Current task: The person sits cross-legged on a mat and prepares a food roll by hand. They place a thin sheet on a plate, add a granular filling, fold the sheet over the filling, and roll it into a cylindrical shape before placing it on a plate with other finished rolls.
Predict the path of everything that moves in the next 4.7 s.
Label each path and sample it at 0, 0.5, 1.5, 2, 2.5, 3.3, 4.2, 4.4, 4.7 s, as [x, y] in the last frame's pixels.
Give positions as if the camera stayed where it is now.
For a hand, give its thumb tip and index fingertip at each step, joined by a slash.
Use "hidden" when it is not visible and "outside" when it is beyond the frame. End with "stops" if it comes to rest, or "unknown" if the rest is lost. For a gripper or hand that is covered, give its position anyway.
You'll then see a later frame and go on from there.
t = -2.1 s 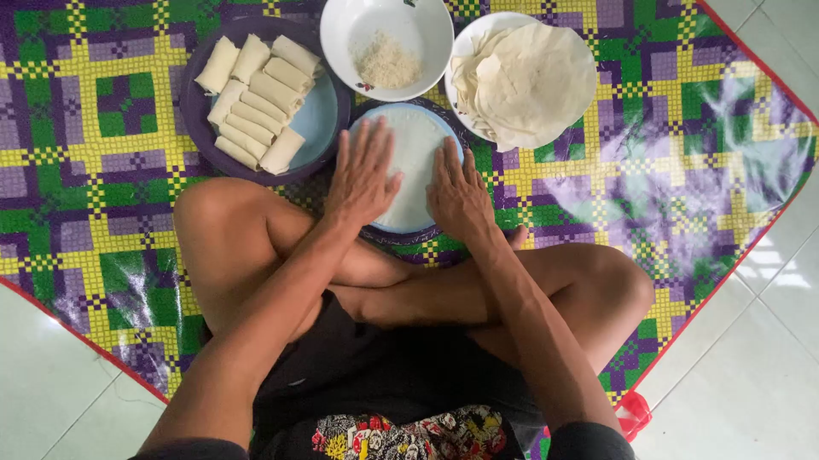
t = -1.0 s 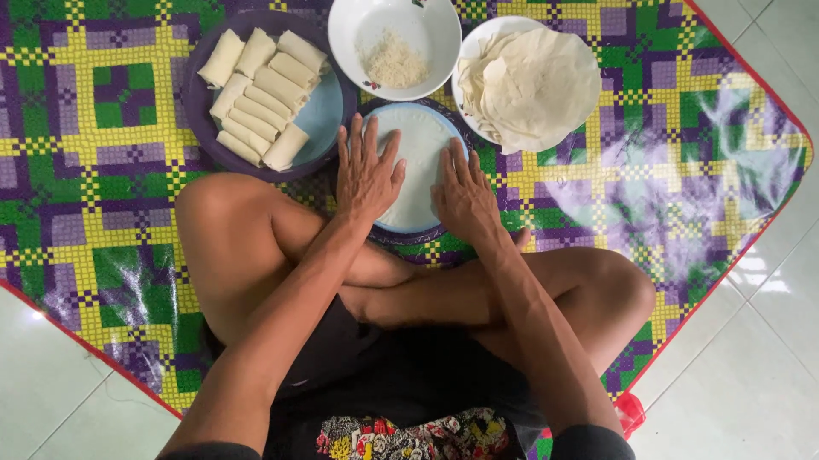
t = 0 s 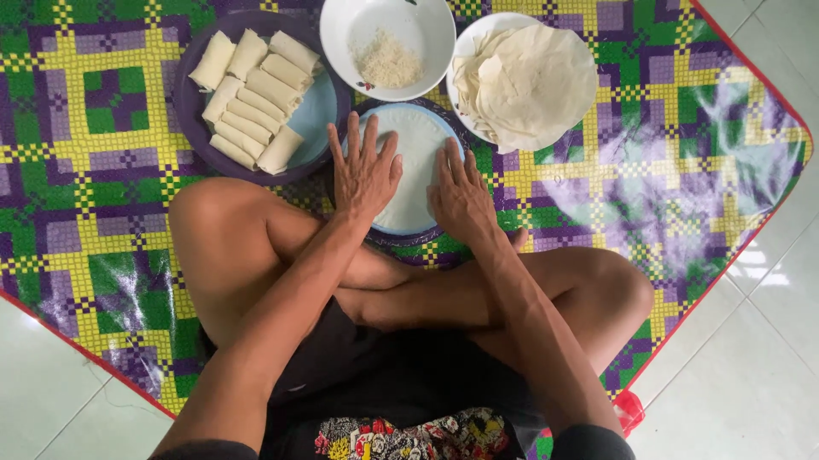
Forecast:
left hand: [399, 152]/[392, 134] [396, 156]/[389, 137] [313, 128]/[326, 116] [328, 130]/[335, 123] [342, 154]/[348, 154] [345, 158]/[355, 154] [415, 160]/[408, 119] [418, 167]/[410, 124] [429, 175]/[426, 132]
right hand: [436, 190]/[442, 152] [436, 186]/[444, 148] [432, 171]/[433, 139] [341, 171]/[342, 126] [351, 150]/[361, 110] [379, 157]/[401, 119] [467, 177]/[456, 170] [454, 177]/[449, 178] [439, 169]/[446, 177]

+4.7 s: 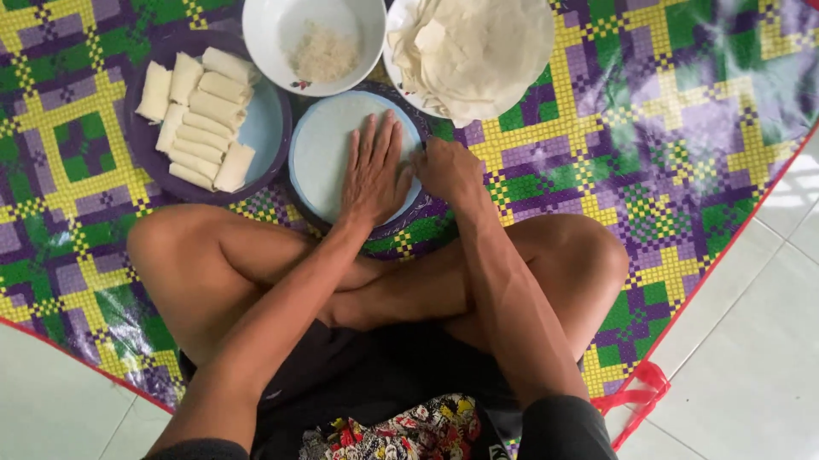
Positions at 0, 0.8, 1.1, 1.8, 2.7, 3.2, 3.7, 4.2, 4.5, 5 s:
left hand: [411, 166]/[399, 123] [339, 149]/[309, 116] [360, 158]/[330, 123] [346, 211]/[290, 137] [327, 193]/[270, 139] [324, 193]/[268, 137] [326, 189]/[270, 135] [325, 191]/[271, 137] [359, 158]/[330, 114] [365, 159]/[338, 118]
right hand: [420, 159]/[433, 164] [420, 160]/[431, 166] [421, 160]/[434, 167] [415, 157]/[435, 158] [329, 172]/[335, 135] [317, 162]/[306, 126] [319, 152]/[317, 114] [340, 146]/[339, 104] [397, 155]/[386, 109] [418, 162]/[423, 122]

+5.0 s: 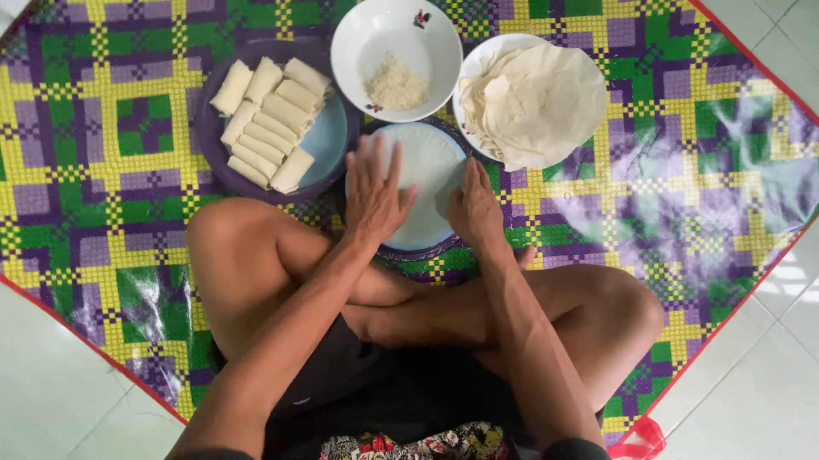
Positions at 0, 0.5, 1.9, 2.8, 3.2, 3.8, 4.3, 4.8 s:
left hand: [416, 183]/[399, 142] [394, 186]/[361, 155] [382, 190]/[346, 163] [380, 188]/[352, 163] [384, 183]/[360, 158] [446, 179]/[433, 139] [441, 179]/[427, 137] [433, 173]/[419, 132]
right hand: [460, 193]/[471, 158] [463, 182]/[477, 155] [396, 183]/[400, 144] [394, 190]/[397, 150] [441, 155]/[448, 116] [500, 154]/[501, 127] [499, 155]/[502, 128] [506, 149]/[507, 124]

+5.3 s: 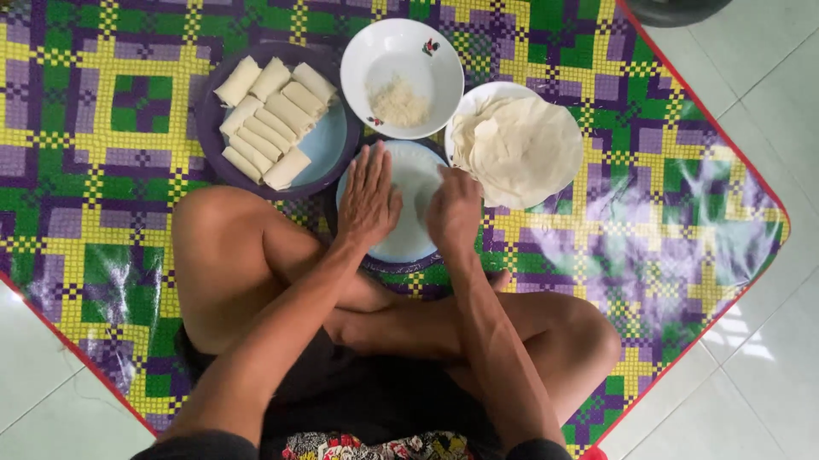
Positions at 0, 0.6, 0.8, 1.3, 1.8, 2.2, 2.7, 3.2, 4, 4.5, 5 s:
left hand: [396, 192]/[389, 152] [362, 174]/[350, 135] [359, 173]/[346, 134] [361, 178]/[347, 139] [423, 208]/[418, 172] [402, 197]/[399, 159] [370, 202]/[371, 166] [368, 220]/[363, 184] [372, 217]/[362, 179] [434, 204]/[429, 169] [402, 189]/[395, 158]
right hand: [441, 192]/[436, 166] [383, 198]/[396, 160] [382, 197]/[394, 160] [381, 196]/[399, 159] [428, 210]/[454, 166] [431, 202]/[433, 171] [383, 209]/[380, 179] [401, 196]/[408, 163] [430, 190]/[435, 156] [445, 200]/[446, 176] [435, 193]/[438, 167]

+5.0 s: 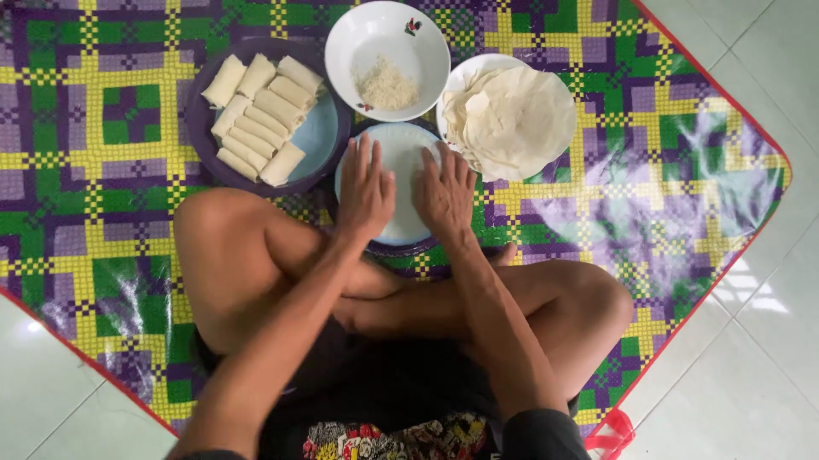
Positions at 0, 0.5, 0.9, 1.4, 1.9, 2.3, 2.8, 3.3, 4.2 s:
left hand: [390, 172]/[379, 142] [359, 175]/[371, 165] [365, 188]/[376, 182] [362, 209]/[372, 203] [372, 224]/[371, 214] [383, 235]/[380, 200] [360, 228]/[339, 238] [365, 192]/[364, 188] [380, 103]/[373, 116]
right hand: [422, 173]/[423, 146] [374, 201]/[381, 161] [377, 209]/[385, 167] [400, 211]/[409, 171] [408, 212]/[408, 217] [411, 226]/[412, 214] [426, 216]/[445, 234] [398, 203]/[399, 185] [392, 117]/[388, 102]

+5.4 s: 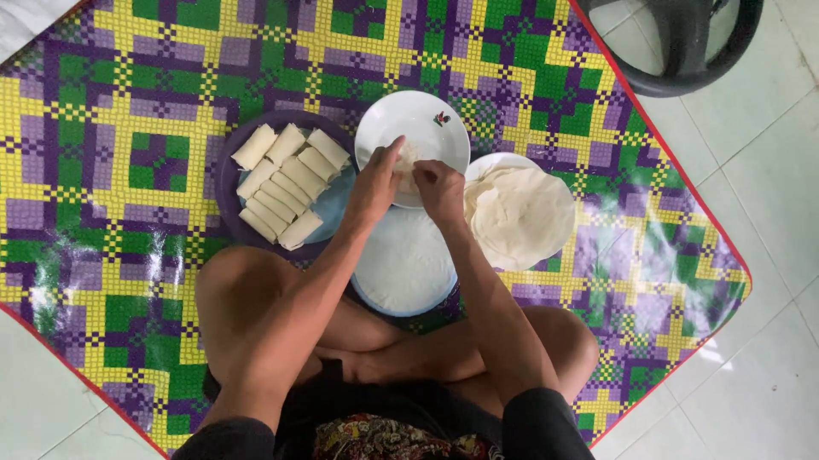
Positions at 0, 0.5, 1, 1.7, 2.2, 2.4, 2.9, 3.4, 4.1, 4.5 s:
pinch of pale grated filling: [417, 172] [423, 207] [399, 265] [397, 266] [396, 268] [400, 263] [399, 292] [399, 292] hidden hidden
pinch of pale grated filling: hidden hidden hidden hidden hidden hidden [405, 188] [415, 183] [404, 268] [403, 280]
left hand: [399, 176]/[402, 137] [392, 197]/[398, 184] [399, 265]/[400, 258] [397, 276]/[395, 263] [398, 268]/[388, 267] [397, 264]/[392, 262] [390, 190]/[393, 177] [387, 190]/[392, 177] [401, 270]/[401, 269] [404, 282]/[395, 276]
right hand: [416, 172]/[414, 168] [428, 209]/[425, 204] [409, 270]/[399, 267] [407, 272]/[402, 268] [409, 268]/[402, 265] [407, 266]/[406, 263] [411, 188]/[403, 187] [420, 183]/[414, 182] [413, 271]/[407, 266] [413, 285]/[408, 280]

